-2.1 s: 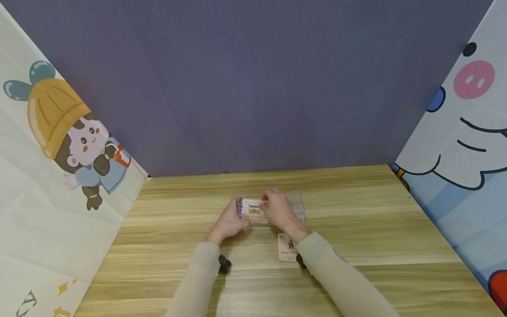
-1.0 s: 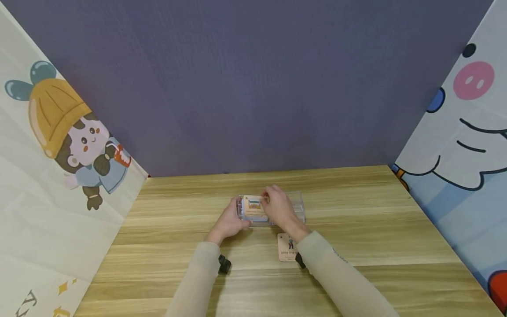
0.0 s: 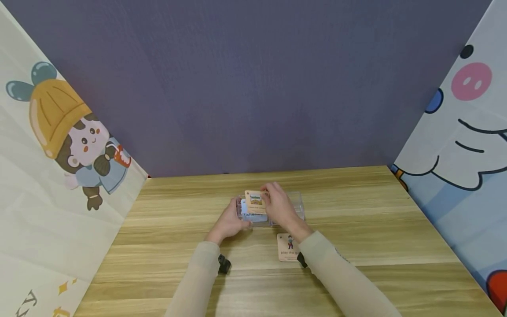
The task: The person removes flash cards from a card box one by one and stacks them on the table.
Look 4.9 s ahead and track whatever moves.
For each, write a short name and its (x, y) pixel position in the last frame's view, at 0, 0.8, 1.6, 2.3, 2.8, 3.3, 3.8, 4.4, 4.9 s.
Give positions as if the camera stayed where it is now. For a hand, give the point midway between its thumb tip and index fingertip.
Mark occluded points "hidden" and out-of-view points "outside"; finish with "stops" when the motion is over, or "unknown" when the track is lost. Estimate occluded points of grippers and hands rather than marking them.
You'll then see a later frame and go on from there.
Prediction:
peach classroom flash card: (258, 203) (261, 203) (263, 205) (266, 206) (268, 206) (269, 207) (273, 208) (277, 209) (281, 211)
right hand: (263, 194) (267, 192) (270, 193) (273, 194) (275, 193) (277, 193) (281, 195) (285, 196) (289, 199)

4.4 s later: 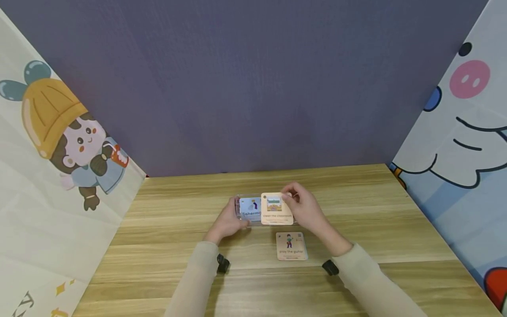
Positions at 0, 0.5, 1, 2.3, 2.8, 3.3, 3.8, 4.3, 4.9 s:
peach classroom flash card: (276, 209) (280, 211) (285, 214) (291, 222) (291, 225) (291, 228) (291, 229) (291, 231) (290, 234)
right hand: (284, 195) (288, 198) (293, 201) (298, 210) (299, 213) (299, 215) (299, 217) (298, 219) (297, 223)

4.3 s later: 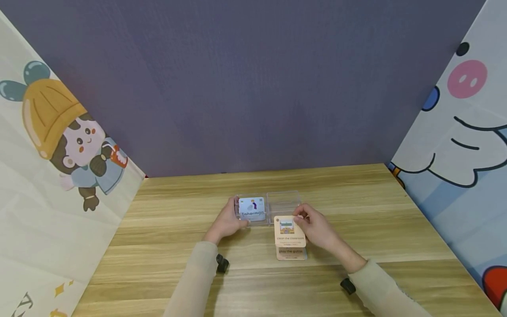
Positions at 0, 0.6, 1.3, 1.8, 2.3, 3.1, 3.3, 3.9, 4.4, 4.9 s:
peach classroom flash card: (290, 231) (289, 234) (290, 238) (289, 242) stops
right hand: (297, 219) (296, 222) (296, 227) (296, 229) (296, 231) (296, 233) stops

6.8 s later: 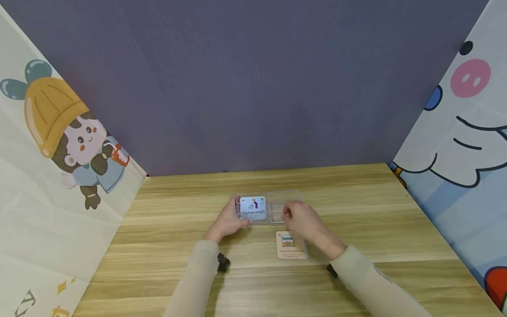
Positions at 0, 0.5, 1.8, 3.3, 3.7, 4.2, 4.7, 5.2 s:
right hand: (287, 220) (282, 213) (272, 201) (264, 196) (262, 196) (261, 198) (261, 202) (261, 203)

